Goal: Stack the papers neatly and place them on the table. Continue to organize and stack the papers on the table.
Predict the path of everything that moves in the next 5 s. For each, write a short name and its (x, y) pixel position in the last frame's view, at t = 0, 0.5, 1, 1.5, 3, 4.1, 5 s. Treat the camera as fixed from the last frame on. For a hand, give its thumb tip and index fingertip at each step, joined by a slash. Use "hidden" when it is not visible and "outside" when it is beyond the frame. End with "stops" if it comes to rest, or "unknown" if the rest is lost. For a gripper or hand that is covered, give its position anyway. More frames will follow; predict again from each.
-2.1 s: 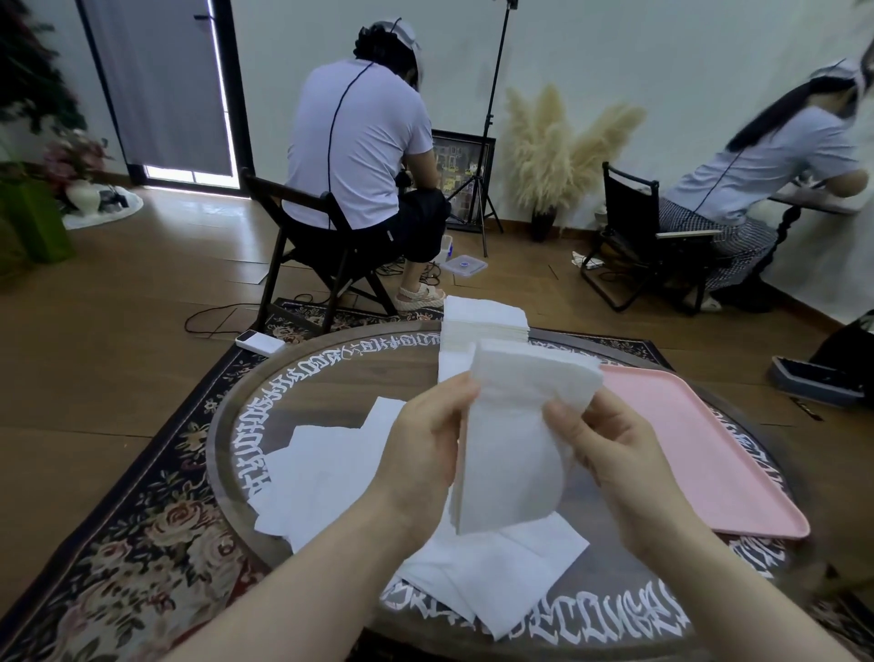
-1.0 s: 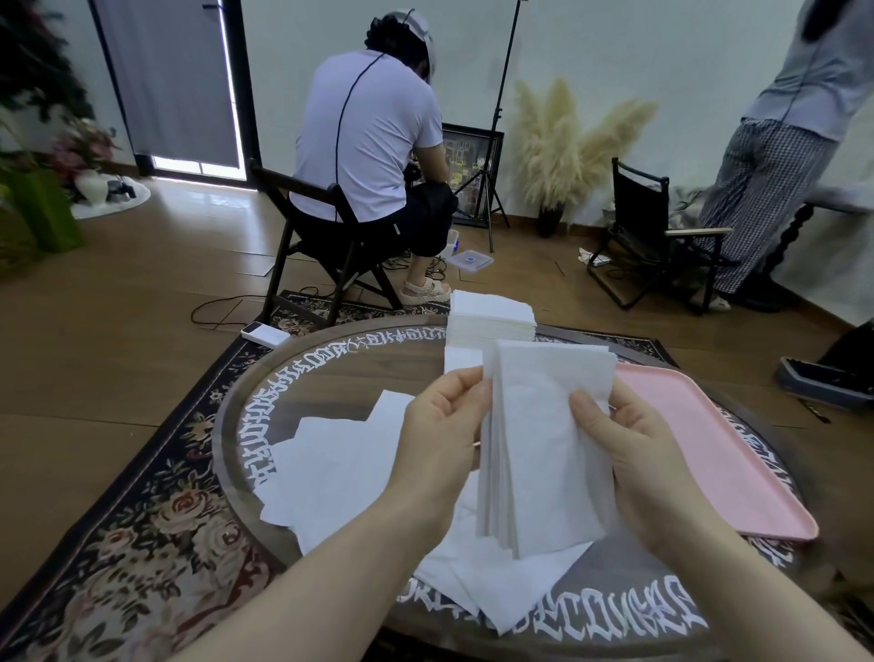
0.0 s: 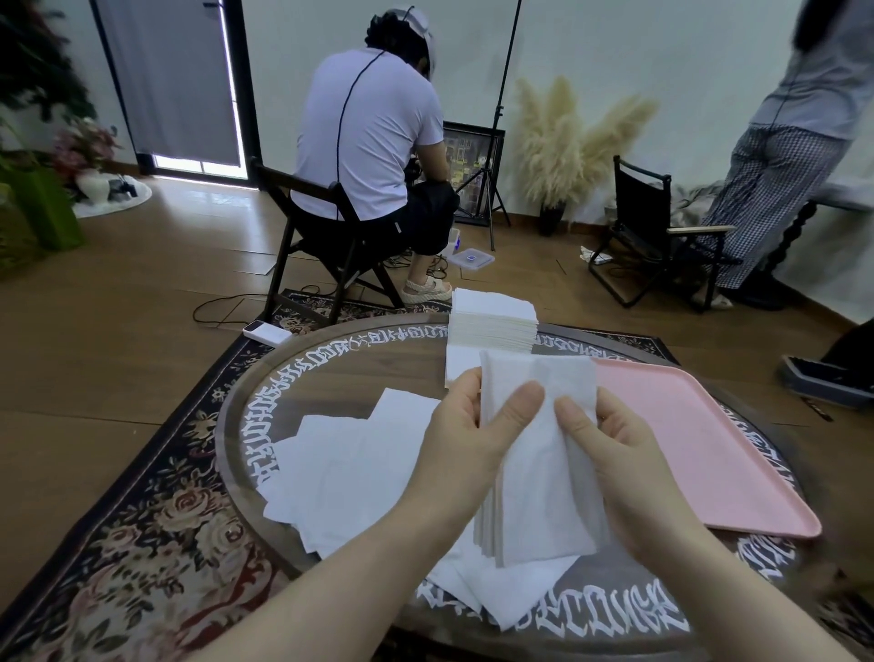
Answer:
neat stack of white paper napkins: (541, 457) (507, 453) (497, 423) (488, 476) (500, 348) (494, 363) (495, 361)
left hand: (548, 387)/(535, 375) (472, 385)/(474, 382) (459, 388)/(449, 372) (439, 461)/(414, 474) (454, 342)/(452, 338) (455, 357)/(448, 347) (437, 367)/(436, 334)
right hand: (558, 400)/(541, 391) (490, 438)/(503, 405) (525, 464)/(530, 461) (525, 500)/(532, 486) (540, 357)/(538, 357) (534, 370)/(537, 363) (544, 400)/(549, 371)

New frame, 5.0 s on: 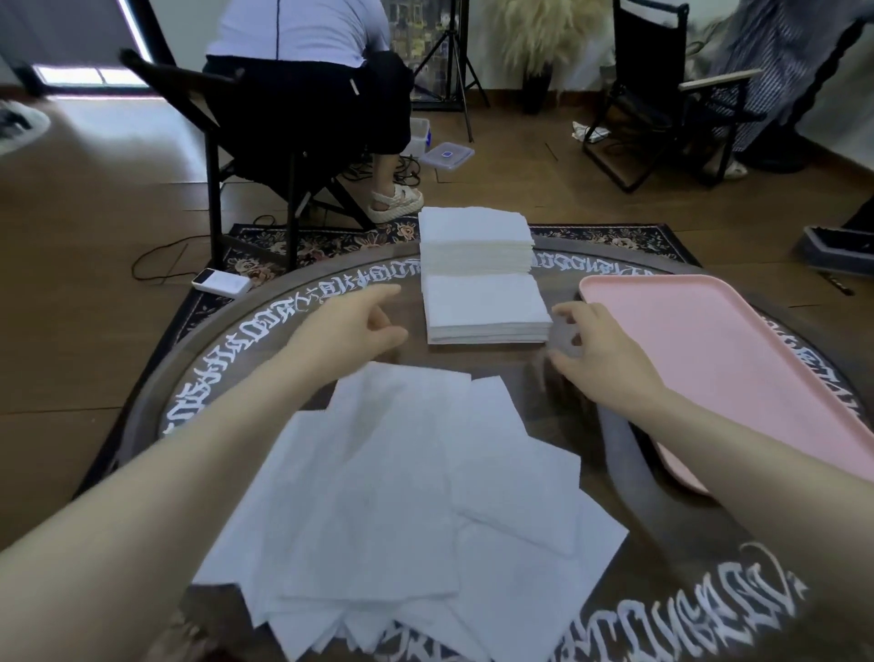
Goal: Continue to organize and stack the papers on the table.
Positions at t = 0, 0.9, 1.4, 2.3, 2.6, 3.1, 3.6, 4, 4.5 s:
loose bunch of white paper napkins: (526, 532) (526, 532) (557, 515) (558, 490) (591, 412) (471, 386) (447, 467) (445, 522) (454, 431)
left hand: (406, 329)/(401, 281) (380, 549)/(353, 457) (372, 556)/(354, 466) (380, 541)/(364, 456) (395, 498)/(356, 416) (414, 391)/(405, 365) (391, 466)/(394, 439) (328, 566)/(342, 542) (323, 476)/(331, 462)
right hand: (550, 348)/(553, 308) (522, 488)/(535, 497) (541, 467)/(566, 477) (556, 464)/(569, 456) (641, 399)/(617, 372) (502, 414)/(482, 375) (513, 450)/(500, 437) (535, 500)/(531, 488) (566, 369)/(553, 331)

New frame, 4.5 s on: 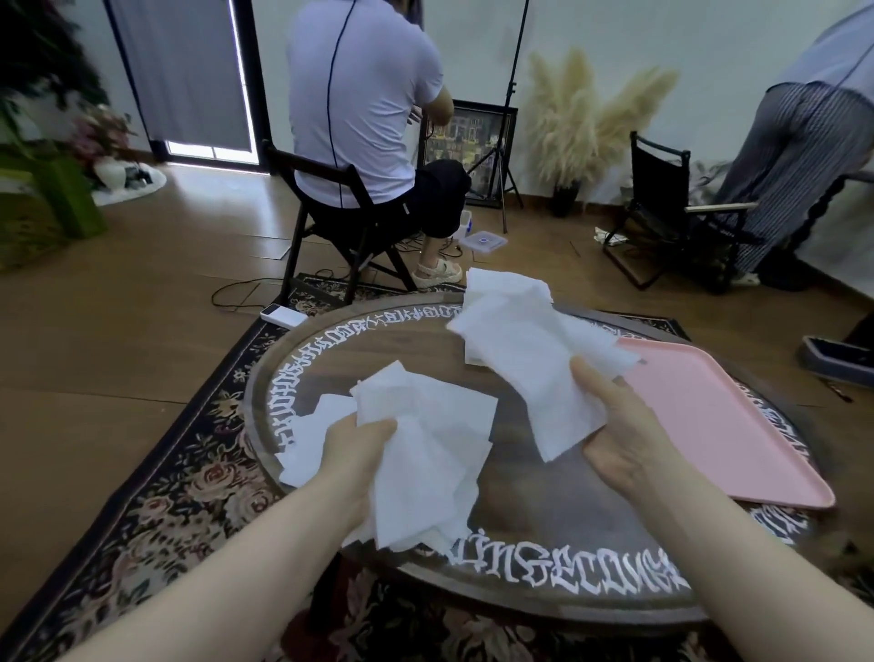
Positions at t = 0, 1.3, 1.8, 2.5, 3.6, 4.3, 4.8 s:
loose bunch of white paper napkins: (485, 410) (458, 407) (475, 404) (496, 416) (514, 406) (511, 425) (492, 386)
left hand: (390, 424)/(398, 415) (430, 377)/(436, 373) (450, 379)/(448, 362) (478, 365)/(488, 358) (424, 333)/(432, 342) (501, 396)/(496, 389) (452, 349)/(459, 347)
right hand: (567, 357)/(561, 340) (479, 436)/(460, 441) (507, 403)/(476, 408) (523, 400)/(486, 424) (562, 403)/(577, 395) (535, 394)/(518, 375) (565, 368)/(538, 360)

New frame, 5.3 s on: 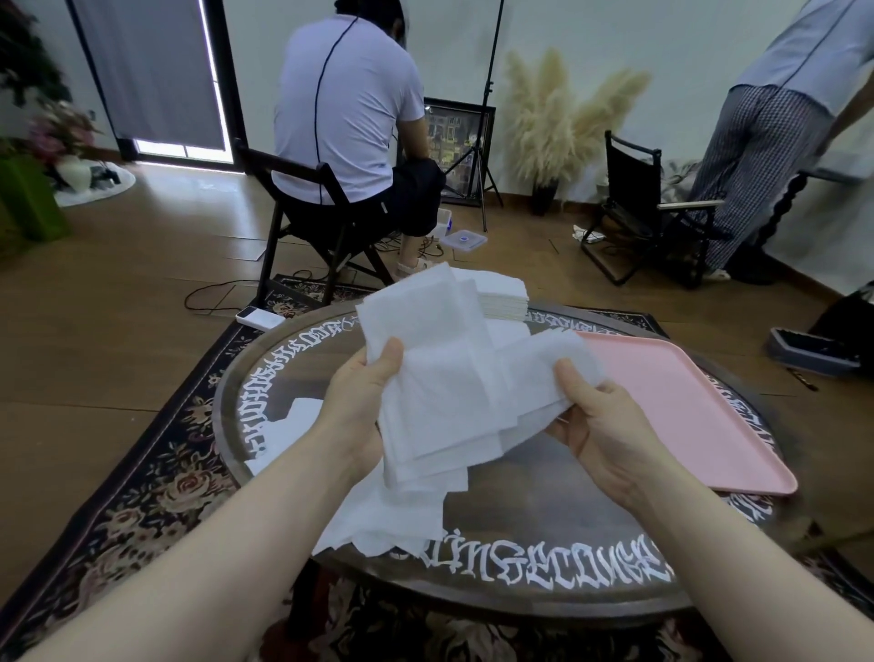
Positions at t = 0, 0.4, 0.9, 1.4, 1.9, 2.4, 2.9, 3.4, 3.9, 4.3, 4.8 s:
loose bunch of white paper napkins: (457, 382) (471, 397) (462, 411) (443, 382) (465, 407) (467, 402) (515, 452) (498, 415) (488, 404) (491, 422) (498, 423)
left hand: (402, 340)/(416, 337) (353, 394)/(364, 388) (374, 338)/(411, 351) (314, 341)/(317, 342) (369, 356)/(375, 355) (376, 364)/(381, 363) (486, 411)/(494, 419) (456, 380)/(463, 383) (443, 344)/(450, 359) (452, 362)/(456, 385) (500, 387)/(481, 348)
right hand: (554, 358)/(535, 361) (603, 327)/(586, 310) (521, 390)/(504, 384) (573, 355)/(556, 356) (576, 355)/(556, 367) (579, 343)/(546, 345) (550, 374)/(541, 393) (535, 399)/(526, 373) (531, 401)/(530, 387) (504, 411)/(500, 411) (522, 378)/(492, 389)

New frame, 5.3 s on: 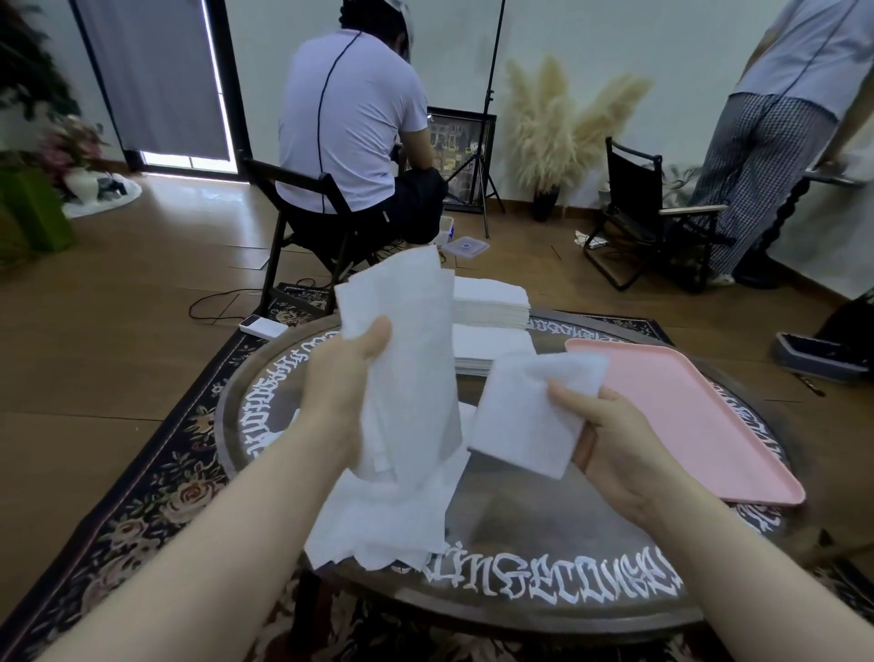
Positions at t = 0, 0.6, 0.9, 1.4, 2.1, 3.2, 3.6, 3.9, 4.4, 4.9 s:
loose bunch of white paper napkins: (444, 382) (468, 408) (471, 442) (477, 424) (482, 408) (507, 417) (510, 412) (496, 418) (510, 430) (510, 430)
left hand: (387, 323)/(403, 333) (427, 356)/(462, 361) (458, 370)/(480, 385) (454, 363)/(447, 351) (470, 368)/(471, 353) (481, 371)/(431, 278) (478, 364)/(487, 336) (446, 355)/(474, 356) (461, 361)/(491, 365) (466, 365)/(497, 367)
right hand: (543, 388)/(532, 376) (538, 406)/(521, 377) (511, 416)/(483, 397) (491, 411)/(485, 383) (506, 408)/(517, 347) (517, 398)/(521, 353) (520, 390)/(523, 353) (547, 372)/(532, 364) (526, 365)/(515, 355) (520, 358)/(516, 349)

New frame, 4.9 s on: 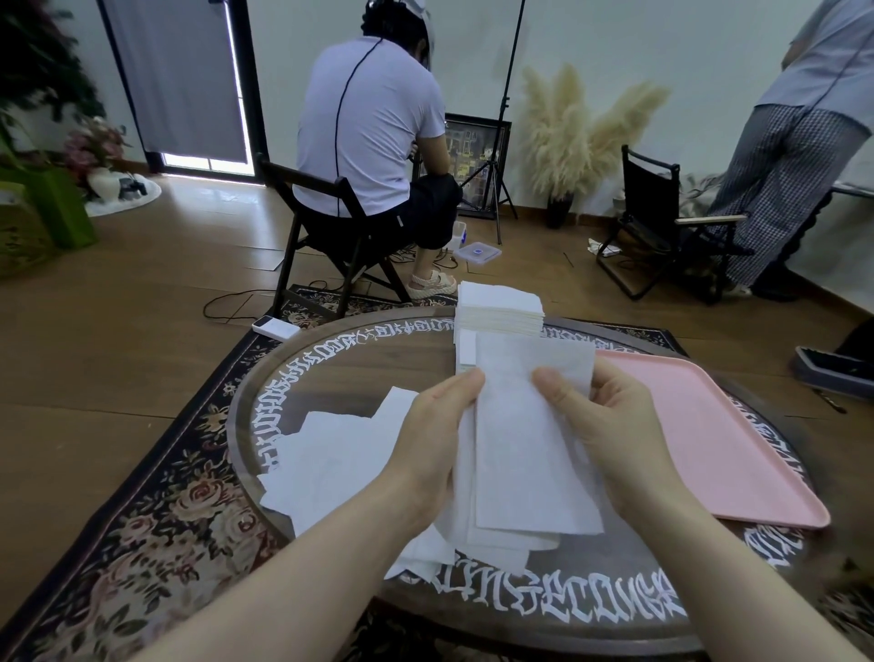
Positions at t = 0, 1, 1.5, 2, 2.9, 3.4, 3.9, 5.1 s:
loose bunch of white paper napkins: (526, 441) (522, 436) (532, 415) (533, 416) (518, 430) (538, 424) (515, 434) (508, 451)
left hand: (482, 374)/(513, 377) (497, 373)/(517, 375) (477, 384)/(461, 314) (477, 387)/(468, 314) (490, 390)/(476, 328) (487, 379)/(506, 370) (476, 363)/(494, 364) (511, 397)/(532, 394)
right hand: (538, 368)/(533, 359) (557, 398)/(542, 371) (609, 369)/(591, 346) (595, 369)/(578, 348) (570, 371)/(578, 372) (600, 350)/(606, 331) (538, 389)/(524, 366) (521, 414)/(530, 371)

